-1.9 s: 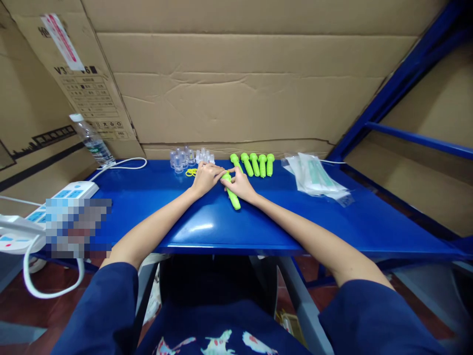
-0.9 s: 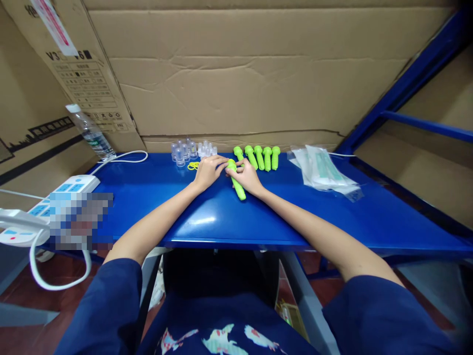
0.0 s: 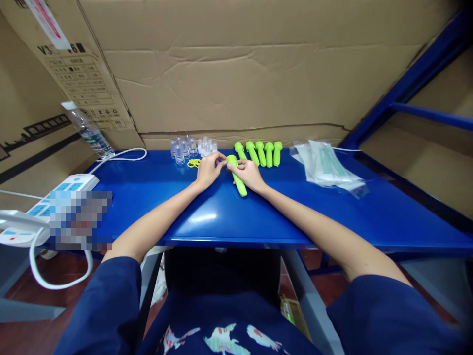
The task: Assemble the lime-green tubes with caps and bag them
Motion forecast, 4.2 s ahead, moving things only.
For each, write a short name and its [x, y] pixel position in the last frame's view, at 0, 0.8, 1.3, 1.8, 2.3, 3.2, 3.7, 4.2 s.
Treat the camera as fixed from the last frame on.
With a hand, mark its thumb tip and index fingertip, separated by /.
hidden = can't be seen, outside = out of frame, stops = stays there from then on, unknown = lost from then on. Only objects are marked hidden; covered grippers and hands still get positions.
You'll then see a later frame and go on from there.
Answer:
right hand: [224, 165]/[230, 167] [225, 161]/[231, 157] [229, 156]/[229, 161] [229, 159]/[229, 161] [229, 161]/[229, 161] [226, 167]/[231, 152] [228, 170]/[228, 152] [228, 172]/[228, 155]

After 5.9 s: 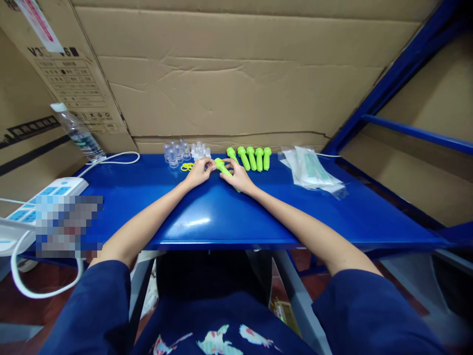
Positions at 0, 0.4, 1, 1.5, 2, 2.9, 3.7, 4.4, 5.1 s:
left hand: [214, 166]/[216, 168] [215, 164]/[215, 165] [216, 163]/[216, 163] [220, 166]/[219, 159] stops

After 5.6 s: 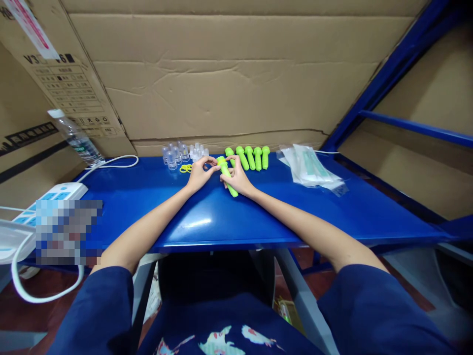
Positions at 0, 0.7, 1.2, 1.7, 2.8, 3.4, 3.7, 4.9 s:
lime-green tube: [228, 177] [228, 178] [228, 176] [231, 173] [231, 175] [225, 167] [221, 165] [218, 173]
left hand: [221, 166]/[218, 164] [220, 167]/[218, 164] [220, 160]/[221, 162] [228, 149]/[228, 158] [227, 149]/[226, 160] [220, 151]/[219, 154] [216, 148]/[215, 155] [215, 156]/[216, 165]
right hand: [221, 178]/[226, 162] [220, 178]/[226, 164] [220, 174]/[230, 162] [223, 167]/[234, 161] [223, 169]/[234, 161] [216, 161]/[228, 152] [212, 158]/[223, 149] [210, 170]/[216, 159]

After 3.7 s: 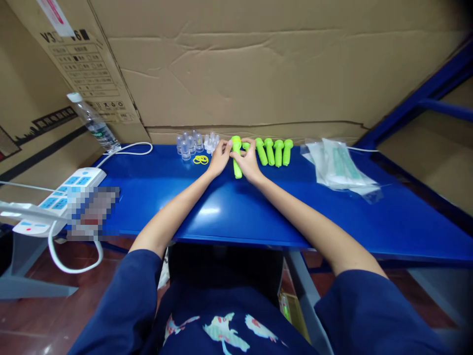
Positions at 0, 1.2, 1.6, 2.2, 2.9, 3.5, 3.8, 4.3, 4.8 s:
lime-green tube: [237, 158] [234, 167] [234, 170] [234, 170] [229, 166] stops
left hand: [233, 140]/[231, 146] [231, 148]/[232, 158] [228, 149]/[232, 157] [233, 148]/[233, 160] [227, 145]/[229, 155] [226, 149]/[235, 154] [229, 149]/[235, 156] [230, 147]/[233, 159] [230, 145]/[232, 157]
right hand: [228, 150]/[241, 141] [225, 163]/[233, 152] [225, 165]/[233, 154] [225, 163]/[236, 152] [224, 165]/[231, 152] [224, 168]/[229, 150] [222, 167]/[229, 151] [221, 167]/[227, 149] [223, 167]/[225, 148]

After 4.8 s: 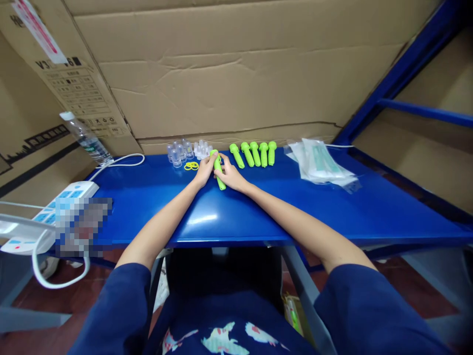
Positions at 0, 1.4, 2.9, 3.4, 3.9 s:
lime-green tube: [218, 171] [279, 155] stops
lime-green tube: [264, 155] [264, 155] [218, 157] stops
small yellow ring: [194, 166] hidden [198, 149] [200, 149] [207, 145]
left hand: [217, 150]/[220, 162] [198, 167]/[200, 163] [195, 146]/[199, 145] [203, 143]/[200, 148] [209, 144]/[211, 147]
right hand: [213, 171]/[214, 153] [278, 150]/[286, 148] [224, 164]/[225, 159] stops

